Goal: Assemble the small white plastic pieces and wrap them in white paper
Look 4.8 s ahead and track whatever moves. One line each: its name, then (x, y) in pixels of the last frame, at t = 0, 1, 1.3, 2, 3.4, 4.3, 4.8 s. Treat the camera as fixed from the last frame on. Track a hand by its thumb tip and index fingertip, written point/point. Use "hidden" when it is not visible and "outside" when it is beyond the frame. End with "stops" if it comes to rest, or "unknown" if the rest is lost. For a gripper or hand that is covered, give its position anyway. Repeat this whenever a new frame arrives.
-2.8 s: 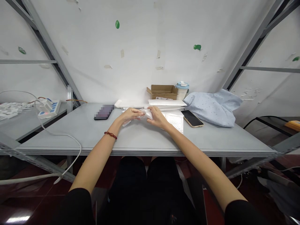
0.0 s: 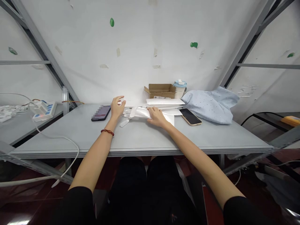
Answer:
white paper wrapper: (152, 115) (150, 113) (150, 113) (150, 113) (151, 116) (156, 116) (161, 114)
small white plastic piece: (120, 101) (129, 104) (131, 106) hidden hidden hidden hidden
left hand: (125, 101)/(125, 97) (131, 104)/(128, 103) (133, 105)/(130, 103) (134, 107)/(133, 107) unknown
right hand: (149, 119)/(147, 110) (149, 117)/(148, 109) (148, 116)/(148, 108) (148, 117)/(147, 108) (142, 122)/(140, 109) (146, 115)/(142, 110) (147, 115)/(144, 115)

